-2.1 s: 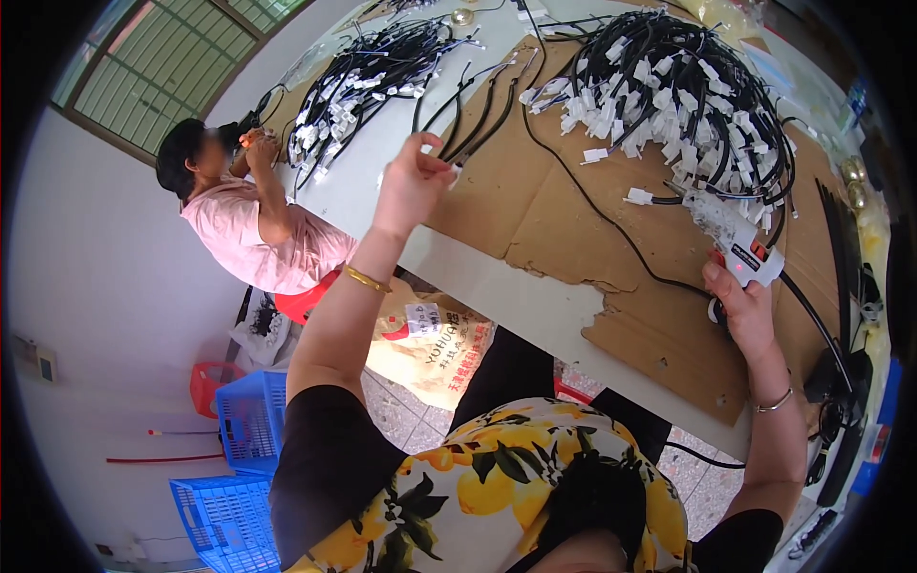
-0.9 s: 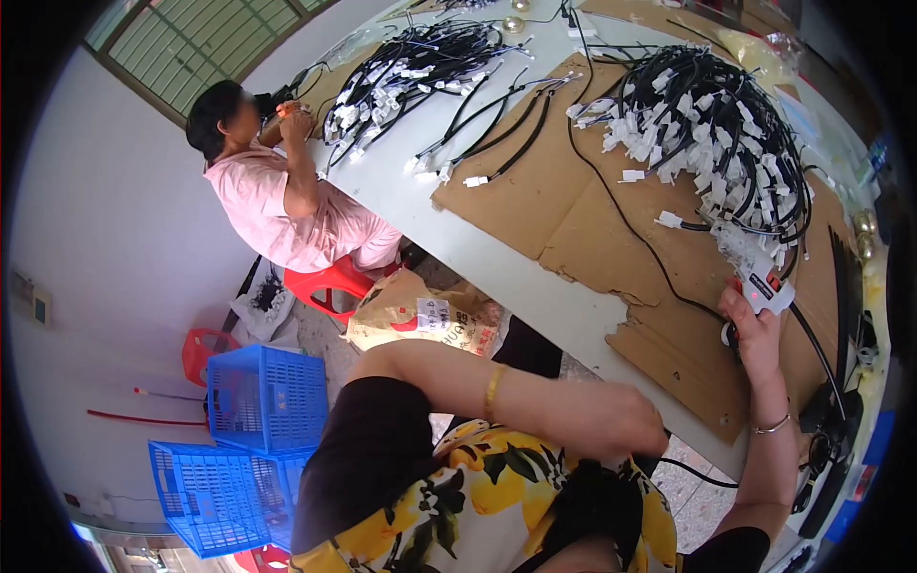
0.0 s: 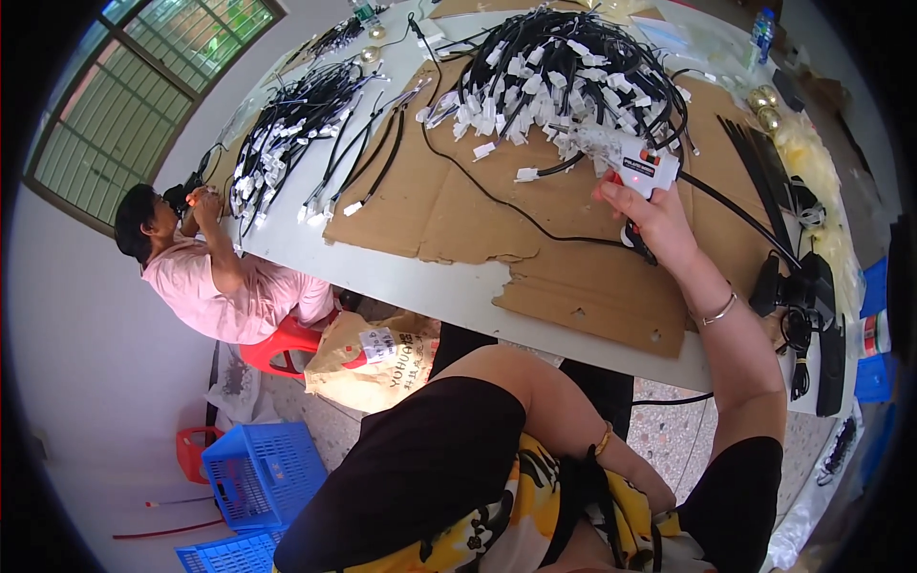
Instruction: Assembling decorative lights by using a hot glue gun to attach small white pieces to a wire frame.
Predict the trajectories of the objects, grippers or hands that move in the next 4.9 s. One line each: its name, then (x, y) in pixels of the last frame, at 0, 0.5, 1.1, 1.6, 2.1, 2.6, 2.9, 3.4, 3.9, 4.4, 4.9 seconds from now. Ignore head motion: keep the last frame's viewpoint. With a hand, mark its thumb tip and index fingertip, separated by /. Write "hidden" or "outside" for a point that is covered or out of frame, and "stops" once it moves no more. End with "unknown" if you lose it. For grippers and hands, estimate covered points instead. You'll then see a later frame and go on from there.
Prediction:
left hand: (631, 531)/(638, 528) (643, 506)/(641, 503) (657, 509)/(654, 508) (669, 506)/(666, 505) (663, 502)/(661, 503) (665, 428)/(664, 435) (658, 455)/(665, 449) (540, 533)/(586, 491) (466, 487)/(500, 447) (463, 102)/(454, 104) (463, 105)/(453, 105)
right hand: (608, 186)/(607, 177) (608, 185)/(608, 176) (606, 185)/(607, 176) (602, 195)/(603, 184) (603, 192)/(604, 183) (612, 189)/(612, 180) (603, 199)/(603, 189) (604, 196)/(605, 185) (605, 198)/(604, 188) (604, 202)/(604, 190) (597, 205)/(600, 188)

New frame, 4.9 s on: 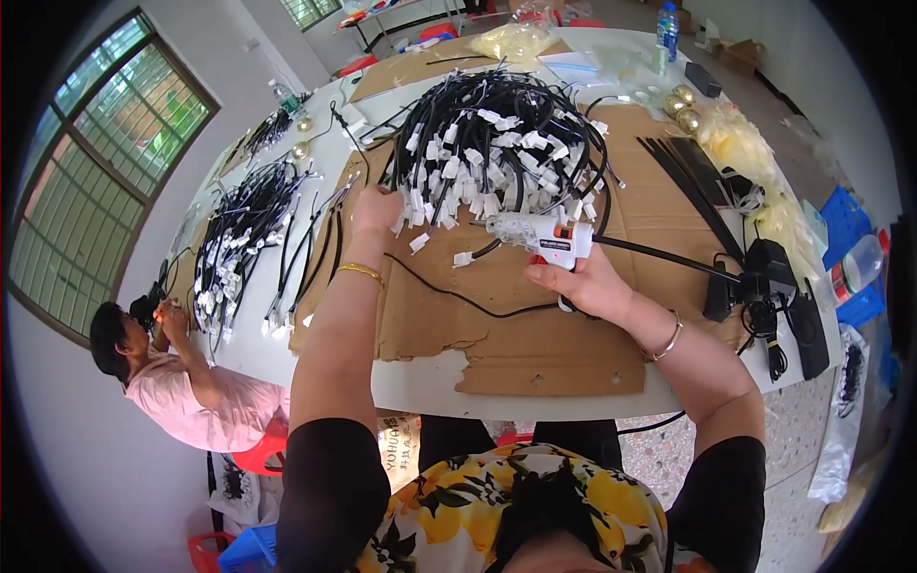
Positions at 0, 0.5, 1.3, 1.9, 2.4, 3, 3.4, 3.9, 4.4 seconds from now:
white hot glue gun: (555, 238) (559, 237) (575, 244) (569, 244) (565, 252) (556, 261) stops
black cable with white connector: (396, 160) (323, 36) (434, 162) (437, 160) (445, 162) (471, 171) (482, 167) stops
left hand: (394, 194)/(386, 194) (336, 59)/(347, 59) (445, 207)/(460, 212) (450, 243)/(460, 216) (460, 254)/(464, 228) (465, 260)/(463, 244) (465, 261)/(458, 248) (463, 262)/(452, 247) (462, 263)/(449, 247)
right hand: (533, 275)/(534, 256) (536, 272)/(535, 257) (546, 272)/(544, 260) (541, 274)/(540, 262) (536, 287)/(534, 271) (530, 292)/(530, 278) (529, 291)/(531, 281) stops

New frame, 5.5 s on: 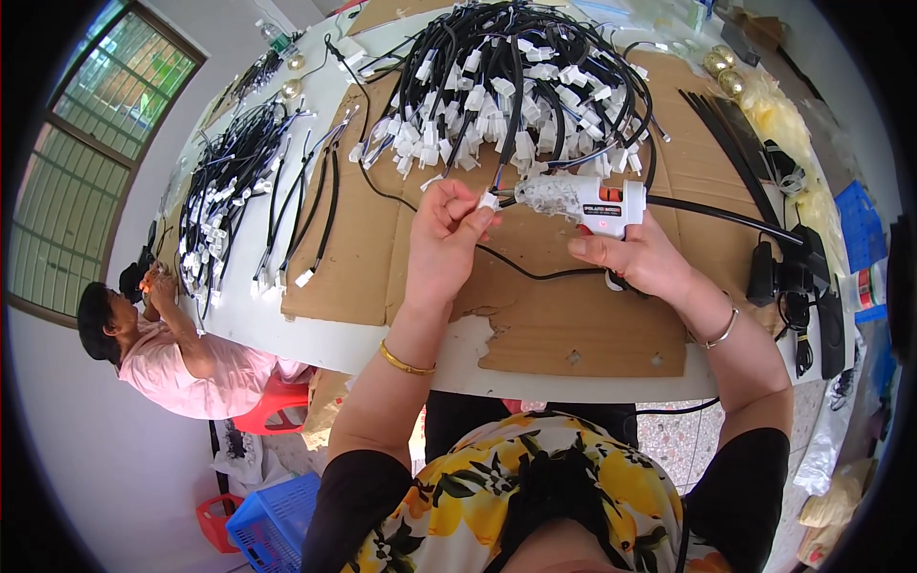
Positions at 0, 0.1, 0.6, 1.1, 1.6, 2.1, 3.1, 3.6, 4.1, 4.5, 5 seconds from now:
black cable with white connector: (517, 100) (518, 100) (535, 104) (543, 104) (547, 104) (531, 99) stops

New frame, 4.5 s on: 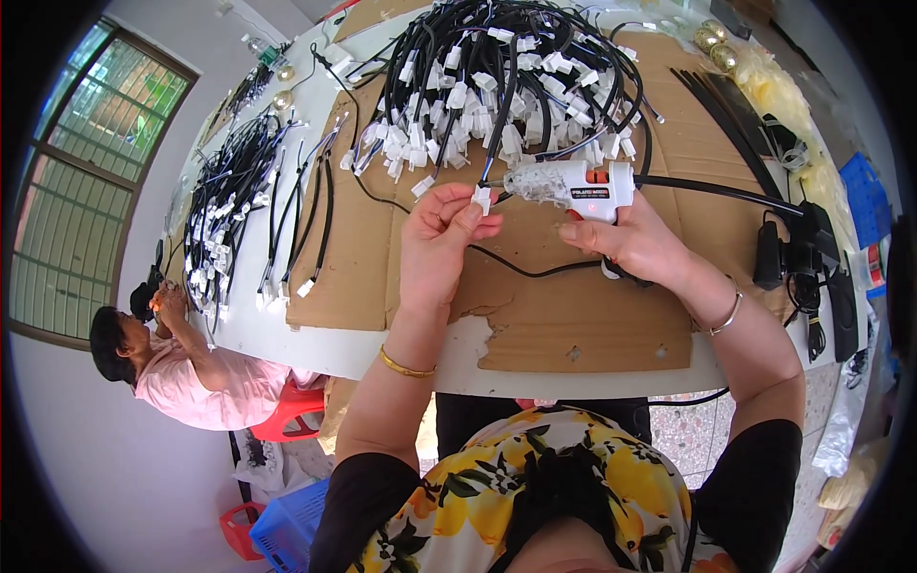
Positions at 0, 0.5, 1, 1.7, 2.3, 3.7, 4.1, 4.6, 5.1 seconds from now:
left hand: (474, 203)/(476, 192) (468, 199)/(472, 191) (464, 200)/(471, 190) (463, 201)/(471, 193) (464, 202)/(470, 193) (461, 202)/(466, 191) (459, 203)/(466, 191) (467, 205)/(452, 189) (469, 207)/(443, 191)

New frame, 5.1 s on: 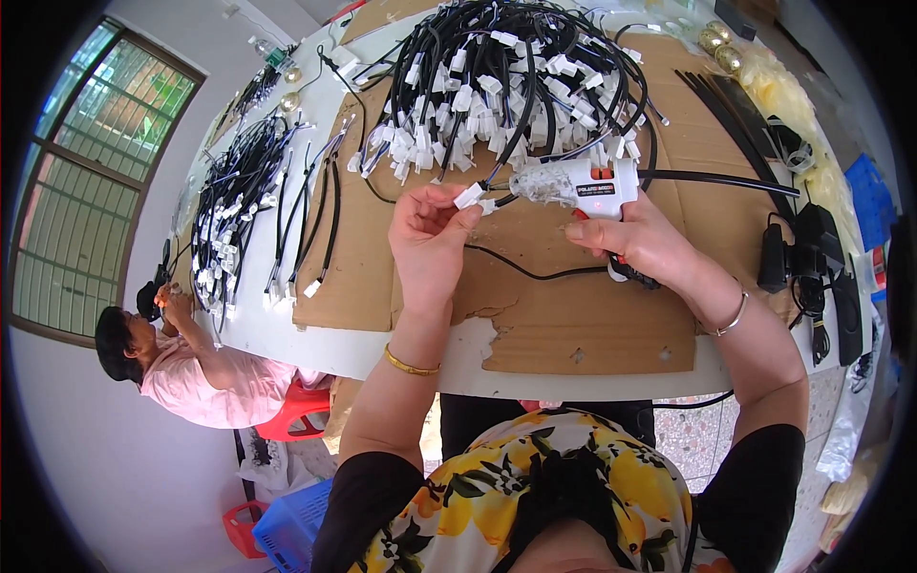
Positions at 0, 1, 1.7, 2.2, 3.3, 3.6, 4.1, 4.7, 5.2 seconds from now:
white hot glue gun: (593, 182) (591, 184) (595, 182) (594, 184) (629, 169) (620, 166) (644, 157) (632, 154) (632, 155)
black cable with white connector: (529, 103) (535, 106) (518, 96) (518, 96) hidden hidden hidden hidden (245, 182)
left hand: (475, 209)/(449, 193) (477, 211)/(452, 199) (465, 203)/(457, 193) (463, 203)/(461, 194) (394, 150)/(374, 150) (166, 93)/(157, 98) outside (99, 127)/(99, 125) (200, 205)/(199, 209)
right hand: (572, 232)/(576, 209) (572, 234)/(574, 212) (572, 230)/(575, 201) (572, 232)/(571, 205) (606, 206)/(599, 208) (597, 204)/(591, 204) (618, 185)/(615, 209) (611, 180)/(608, 205) (611, 185)/(610, 203)

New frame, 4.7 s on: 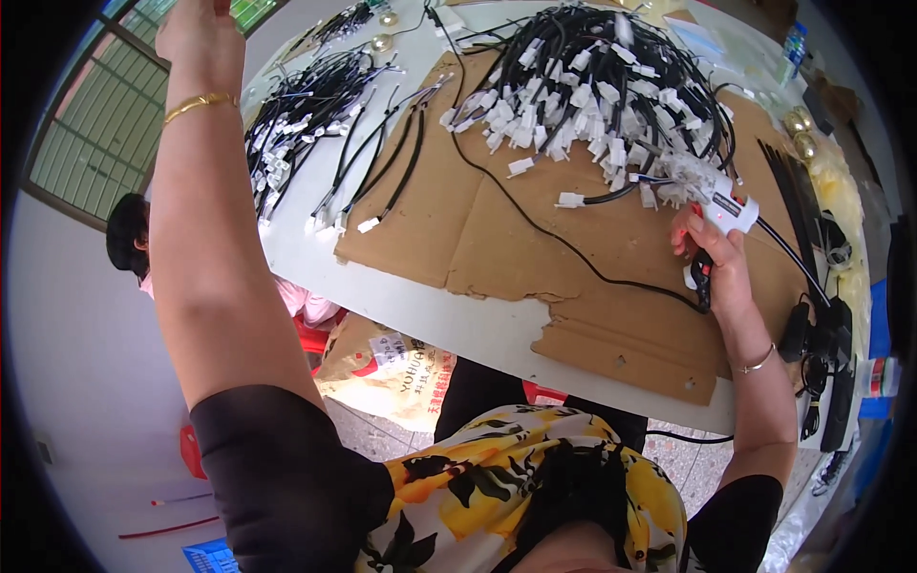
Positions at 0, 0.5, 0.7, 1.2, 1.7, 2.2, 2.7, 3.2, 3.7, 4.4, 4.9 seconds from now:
white hot glue gun: (721, 201) (720, 201) (718, 202) (716, 206) (711, 208) (709, 207) (708, 208) (709, 208) (706, 208) stops
black cable with white connector: hidden (327, 99) (345, 83) (350, 135) (351, 141) (351, 144) (343, 154) stops
left hand: outside (272, 108)/(269, 112) (296, 87)/(294, 92) (321, 193)/(312, 182) (328, 205)/(323, 185) (323, 213)/(325, 193) (327, 215)/(318, 195) (317, 211)/(311, 191) (315, 222)/(309, 198) (326, 234)/(318, 212) (338, 229)/(323, 215)
right hand: (699, 215)/(687, 236) (697, 220)/(688, 235) (694, 223)/(686, 235) (689, 227)/(681, 235) (686, 228)/(679, 236) (683, 230)/(676, 238) stops

